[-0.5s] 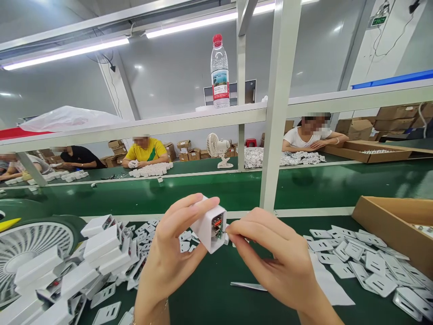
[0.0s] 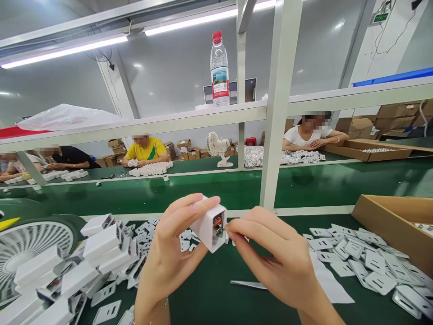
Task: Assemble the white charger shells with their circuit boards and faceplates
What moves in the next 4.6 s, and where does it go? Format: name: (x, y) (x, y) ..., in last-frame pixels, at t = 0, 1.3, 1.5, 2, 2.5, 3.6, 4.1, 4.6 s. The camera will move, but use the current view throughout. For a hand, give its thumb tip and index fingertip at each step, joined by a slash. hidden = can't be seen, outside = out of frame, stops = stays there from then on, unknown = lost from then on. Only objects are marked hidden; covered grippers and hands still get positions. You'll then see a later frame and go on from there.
white charger shell with circuit board: (210, 227) (210, 224) (210, 224) (212, 224) (212, 224) (202, 216) (171, 213) hidden
small white scrap: (225, 236) (225, 236) (226, 236) (226, 237) (227, 235) (234, 258) (222, 248) (221, 245)
left hand: (206, 231)/(202, 208) (206, 230)/(204, 208) (207, 230)/(204, 208) (208, 230)/(208, 207) (208, 231)/(206, 209) (209, 228)/(185, 199) (197, 224)/(164, 190) unknown
right hand: (238, 227)/(229, 238) (237, 228)/(228, 238) (238, 227)/(227, 237) (237, 229)/(230, 239) (239, 226)/(230, 233) (238, 248)/(236, 261) (224, 245)/(220, 244) (309, 238)/(312, 235)

